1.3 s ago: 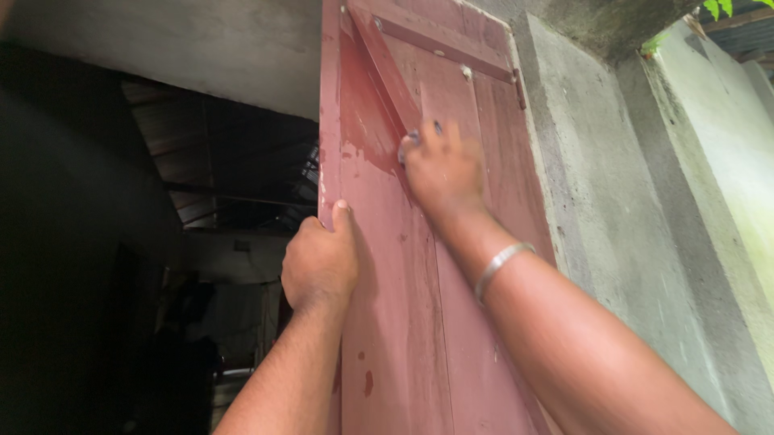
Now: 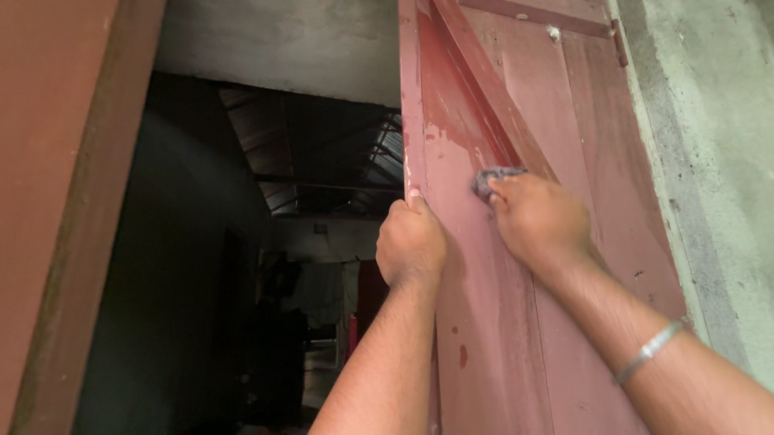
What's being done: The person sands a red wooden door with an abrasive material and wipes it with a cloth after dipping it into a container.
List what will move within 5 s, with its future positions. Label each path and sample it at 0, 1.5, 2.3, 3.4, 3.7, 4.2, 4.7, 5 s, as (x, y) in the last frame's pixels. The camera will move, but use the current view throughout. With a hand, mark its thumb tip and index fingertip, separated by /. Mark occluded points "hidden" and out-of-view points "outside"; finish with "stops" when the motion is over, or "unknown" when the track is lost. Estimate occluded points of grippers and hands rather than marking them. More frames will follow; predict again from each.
small grey-purple patterned cloth: (493, 181) (449, 171) (433, 145) (428, 161) (421, 90) (430, 133) (431, 164) (443, 191)
left hand: (415, 193)/(419, 220) (422, 191)/(430, 215) (424, 187)/(436, 216) (427, 190)/(439, 215) (425, 191)/(441, 216) (415, 191)/(428, 212) (409, 195)/(417, 213) (409, 193)/(416, 213)
right hand: (497, 196)/(493, 186) (461, 180)/(445, 172) (449, 165)/(432, 154) (439, 165)/(438, 160) (431, 94)/(438, 87) (439, 139)/(427, 134) (442, 174)/(433, 158) (455, 207)/(443, 187)

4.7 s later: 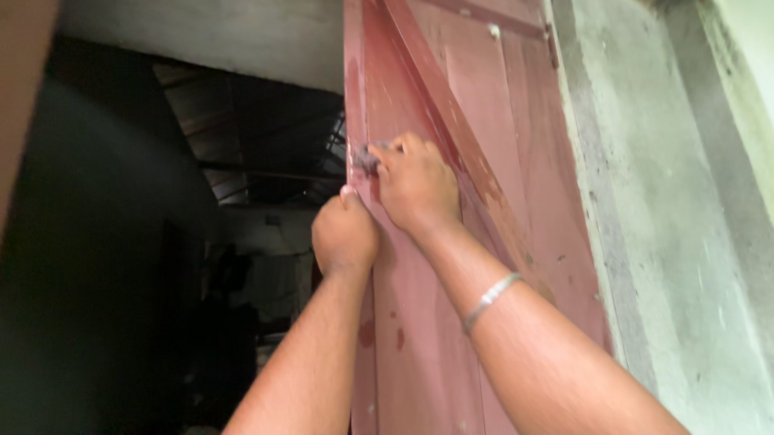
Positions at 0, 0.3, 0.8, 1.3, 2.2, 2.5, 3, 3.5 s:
small grey-purple patterned cloth: (368, 158) (378, 186) (387, 173) (373, 175) (378, 216) (424, 177) (444, 194) (433, 207)
left hand: (347, 189)/(356, 207) (347, 187)/(356, 207) (341, 200)/(352, 219) (333, 200)/(350, 218) (336, 201)/(344, 225) (356, 203)/(346, 226) (362, 205)/(346, 226) (353, 213)/(337, 231)
right hand: (379, 168)/(371, 152) (390, 202)/(379, 181) (395, 187)/(383, 174) (376, 202)/(377, 197) (392, 233)/(376, 213) (430, 192)/(425, 173) (455, 208)/(442, 191) (437, 222)/(432, 204)

